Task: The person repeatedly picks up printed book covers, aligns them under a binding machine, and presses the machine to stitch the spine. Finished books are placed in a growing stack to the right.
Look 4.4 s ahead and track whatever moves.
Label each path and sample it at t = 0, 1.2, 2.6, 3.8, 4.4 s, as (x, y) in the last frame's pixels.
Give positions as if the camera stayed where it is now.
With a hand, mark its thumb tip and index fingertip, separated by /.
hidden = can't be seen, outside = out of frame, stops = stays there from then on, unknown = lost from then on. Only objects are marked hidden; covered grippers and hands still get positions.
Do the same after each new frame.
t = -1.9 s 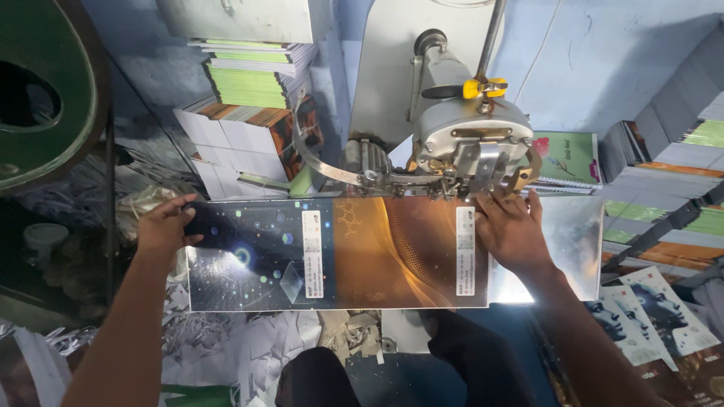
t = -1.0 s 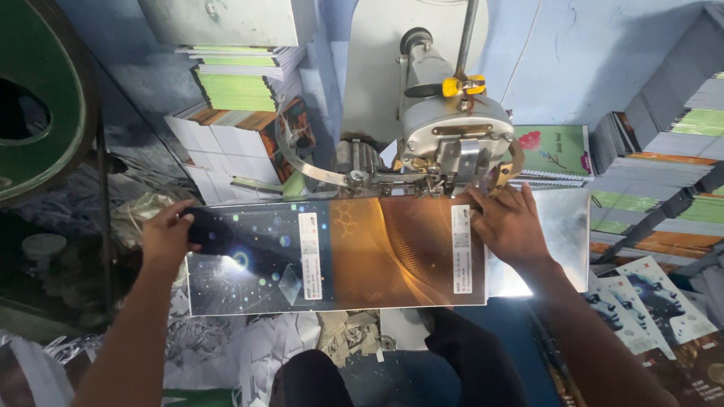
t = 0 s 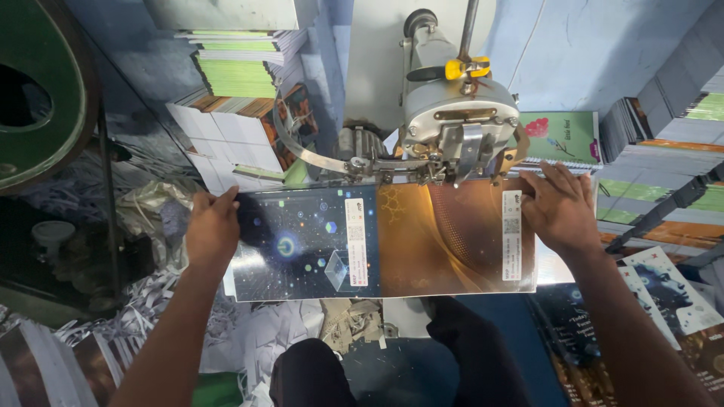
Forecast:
blue and brown double-cover book: (380, 241) (419, 238) (461, 241) (508, 237) (535, 235)
left hand: (235, 205)/(236, 190) (273, 204)/(271, 186) (310, 220)/(309, 205) (350, 217)/(352, 200) (374, 216)/(379, 201)
right hand: (526, 201)/(525, 172) (565, 194)/(568, 167) (479, 204)/(479, 175) (465, 204)/(475, 175) (492, 204)/(503, 179)

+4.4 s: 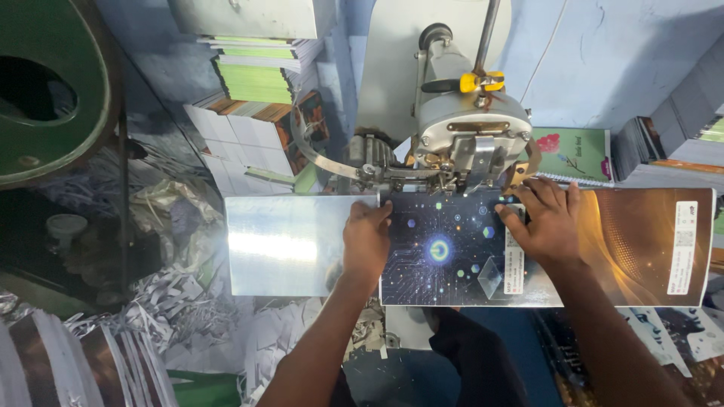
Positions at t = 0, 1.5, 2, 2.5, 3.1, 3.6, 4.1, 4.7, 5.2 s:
blue and brown double-cover book: (543, 246) (585, 252) (595, 251) (596, 245) (608, 255) (698, 268) outside outside outside
left hand: (384, 219)/(390, 205) (428, 221)/(434, 203) (436, 221)/(441, 202) (436, 225)/(440, 206) (433, 233)/(442, 207) (439, 233)/(442, 208) stops
right hand: (501, 214)/(513, 191) (498, 219)/(498, 188) (506, 218)/(510, 191) (553, 227)/(527, 187) (616, 231)/(599, 193) outside/(721, 242) outside outside outside/(723, 387)

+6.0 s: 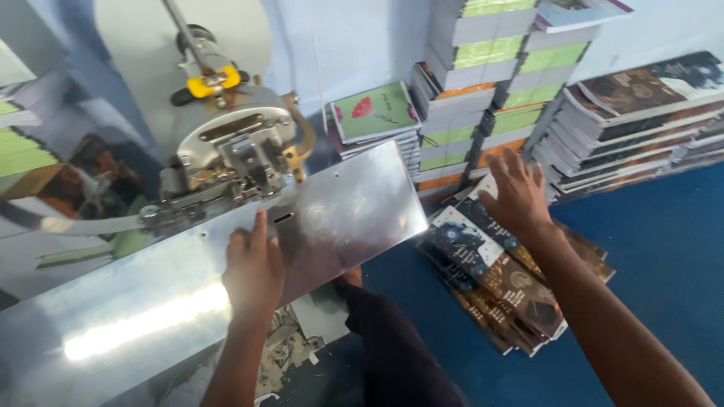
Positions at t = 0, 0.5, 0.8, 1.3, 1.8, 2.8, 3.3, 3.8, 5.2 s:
left hand: (275, 243)/(262, 213) (267, 261)/(249, 228) (242, 270)/(219, 238) (197, 298)/(165, 265) outside outside outside outside outside
right hand: (482, 196)/(489, 156) (359, 206)/(351, 166) (296, 239)/(283, 206) (228, 263)/(222, 219) (220, 265)/(214, 219) (217, 270)/(213, 221) (218, 269)/(215, 219) (218, 275)/(214, 230) outside

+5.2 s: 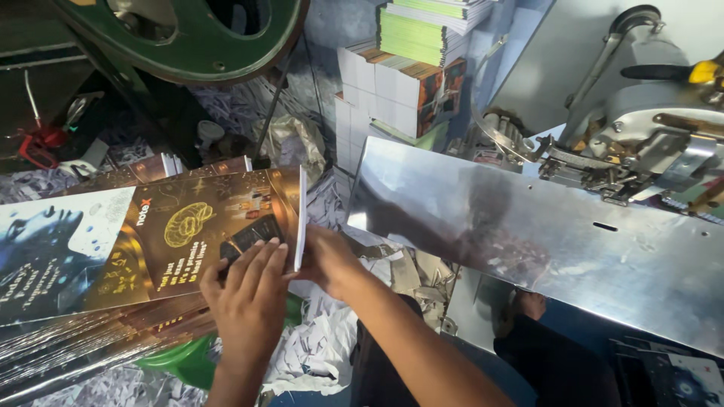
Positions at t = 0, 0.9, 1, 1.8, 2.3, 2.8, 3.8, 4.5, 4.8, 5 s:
blue and brown double-cover book: (122, 249) (196, 231) (196, 231) (203, 222) (217, 223) (266, 222) (328, 165) (335, 140) (324, 123) (329, 108)
left hand: (285, 269)/(279, 246) (256, 168)/(245, 164) (257, 168)/(243, 162) (254, 163)/(231, 152) (229, 159)/(212, 175) (138, 157)/(124, 180) (135, 131)/(142, 121) (167, 68)/(169, 47) (187, 69)/(188, 48) (202, 70)/(201, 48)
right hand: (304, 223)/(285, 234) (357, 218)/(344, 210) (357, 220)/(345, 211) (346, 229)/(337, 228) (383, 231)/(375, 229) (441, 242)/(431, 241) (499, 219)/(484, 224) (540, 219)/(524, 228) (506, 230)/(487, 227) (498, 220)/(482, 218)

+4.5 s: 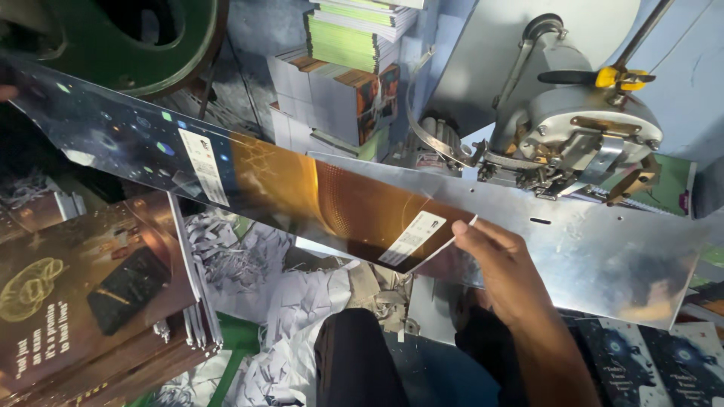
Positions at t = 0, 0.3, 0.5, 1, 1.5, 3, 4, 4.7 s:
blue and brown double-cover book: (235, 175) (218, 163) (225, 145) (264, 164) (297, 187) (393, 220) (402, 225) (431, 232)
left hand: (35, 94)/(35, 69) (66, 93)/(64, 68) (87, 93)/(84, 67) (137, 100)/(135, 73) (167, 120)/(169, 102) (268, 152)/(277, 142) (273, 158)/(282, 146) (302, 162)/(310, 147)
right hand: (464, 231)/(452, 240) (434, 246)/(416, 243) (426, 235)/(412, 233) (431, 192)/(421, 185) (444, 192)/(452, 206) (553, 215)/(577, 208) (563, 228)/(571, 198) (593, 235)/(604, 206)

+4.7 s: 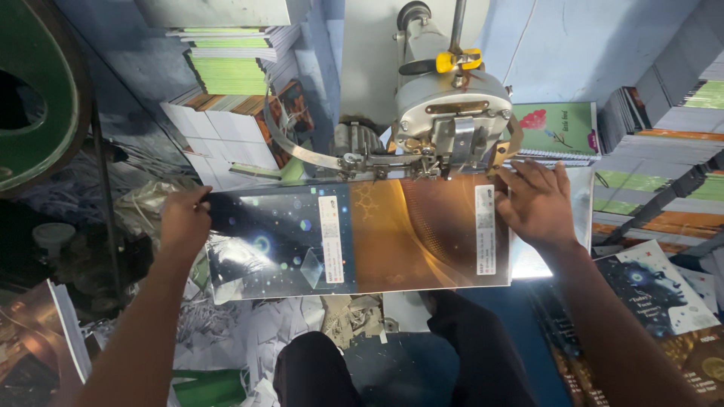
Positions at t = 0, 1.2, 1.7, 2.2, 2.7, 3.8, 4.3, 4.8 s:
blue and brown double-cover book: (353, 239) (379, 236) (397, 234) (408, 232) (417, 232) (422, 234) (425, 234) (438, 234)
left hand: (206, 204)/(210, 186) (233, 205)/(235, 185) (247, 208)/(244, 185) (260, 208)/(261, 189) (266, 209)/(269, 189) (271, 210)/(272, 189) (273, 212)/(270, 190) (286, 213)/(284, 199)
right hand: (499, 199)/(503, 168) (528, 196)/(531, 164) (480, 195)/(489, 168) (488, 195)/(500, 166) (497, 194)/(506, 164) (504, 194)/(512, 164) (506, 193)/(516, 164) (494, 193)/(502, 170)

